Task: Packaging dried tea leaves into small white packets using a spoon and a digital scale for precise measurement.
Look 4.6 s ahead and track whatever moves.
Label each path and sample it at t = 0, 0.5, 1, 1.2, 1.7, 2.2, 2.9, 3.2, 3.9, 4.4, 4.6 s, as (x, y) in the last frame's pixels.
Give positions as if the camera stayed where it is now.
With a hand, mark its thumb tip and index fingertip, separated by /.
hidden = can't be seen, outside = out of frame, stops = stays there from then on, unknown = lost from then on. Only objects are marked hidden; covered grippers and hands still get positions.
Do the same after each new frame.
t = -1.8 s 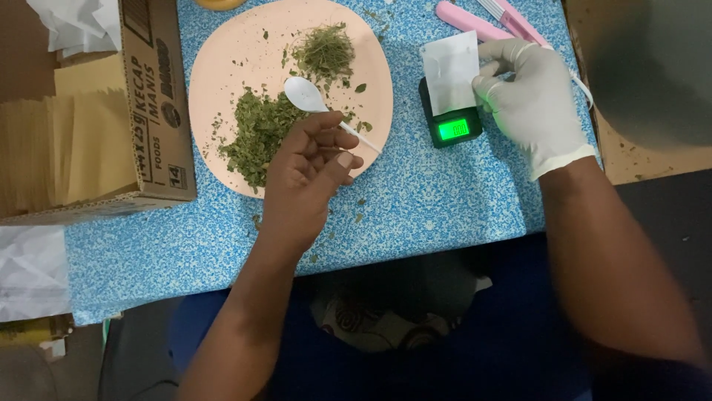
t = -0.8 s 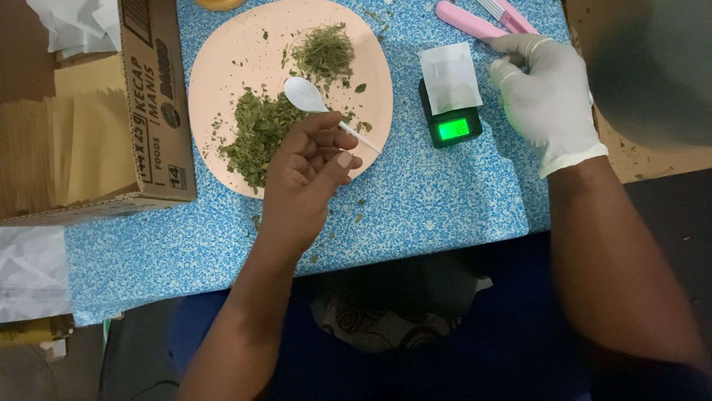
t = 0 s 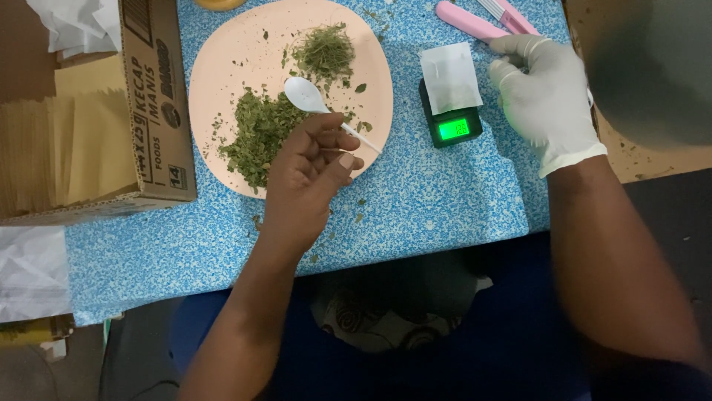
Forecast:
small white tea bag: (451, 78) (451, 78) (451, 78) (451, 78) (451, 78) (451, 78) (444, 86) (430, 102) (382, 128) (369, 124) (371, 124)
left hand: (346, 156)/(341, 119) (345, 155)/(342, 119) (346, 156)/(340, 119) (346, 156)/(341, 119) (346, 155)/(343, 119) (346, 156)/(343, 122) (345, 154)/(340, 120) (357, 158)/(352, 124) (376, 161)/(369, 128) (365, 156)/(355, 119) (367, 158)/(358, 121)
right hand: (499, 67)/(489, 47) (501, 67)/(488, 48) (499, 66)/(488, 48) (499, 67)/(488, 48) (499, 67)/(487, 48) (492, 57)/(465, 43) (470, 49)/(447, 16) (452, 81)/(443, 43) (457, 84)/(448, 44) (492, 97)/(450, 60) (496, 108)/(452, 75)

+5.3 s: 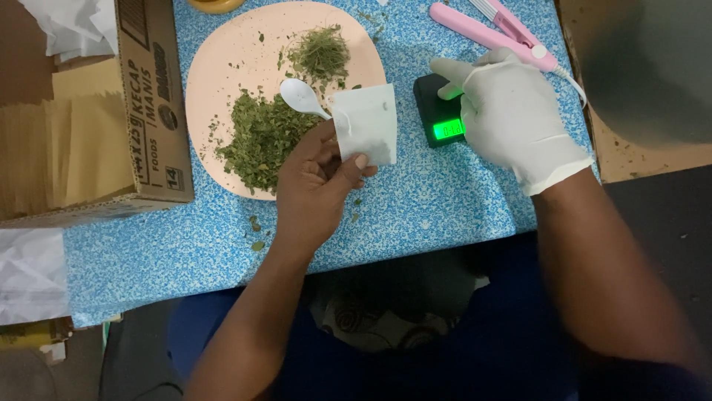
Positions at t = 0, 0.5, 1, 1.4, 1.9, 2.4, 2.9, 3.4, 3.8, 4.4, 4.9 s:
small white tea bag: (364, 125) (362, 124) (364, 125) (363, 127) (374, 131) (410, 102) (444, 78) (445, 83) (447, 89) stops
left hand: (360, 158)/(350, 121) (359, 157)/(348, 121) (358, 158)/(346, 119) (358, 159)/(344, 120) (372, 162)/(360, 123) (376, 169)/(366, 128) (372, 165)/(363, 126) stops
right hand: (494, 113)/(438, 61) (500, 99)/(463, 74) (495, 107)/(459, 78) (494, 115)/(460, 84) (402, 126)/(390, 84) (439, 99)/(425, 51) (484, 75)/(457, 76) (473, 70)/(465, 42) (487, 62)/(471, 38) stops

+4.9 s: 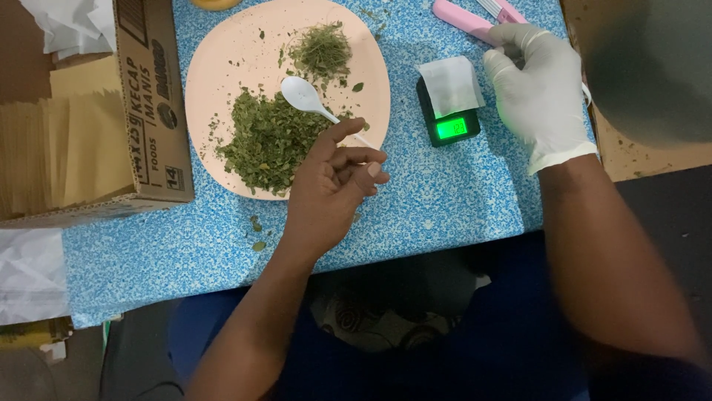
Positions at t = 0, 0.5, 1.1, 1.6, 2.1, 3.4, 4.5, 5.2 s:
small white tea bag: (452, 87) (452, 87) (452, 87) (452, 87) (452, 87) (441, 84) (356, 121) (355, 122)
left hand: (372, 165)/(363, 126) (372, 167)/(365, 126) (373, 166)/(364, 127) (371, 167)/(364, 125) (373, 167)/(364, 126) (371, 163)/(361, 124) (352, 152)/(338, 115) (352, 153)/(337, 112)
right hand: (496, 56)/(480, 33) (495, 59)/(479, 35) (497, 58)/(477, 33) (497, 59)/(478, 33) (495, 58)/(480, 35) (470, 40)/(453, 18) (468, 98)/(443, 67) (504, 123)/(440, 67)

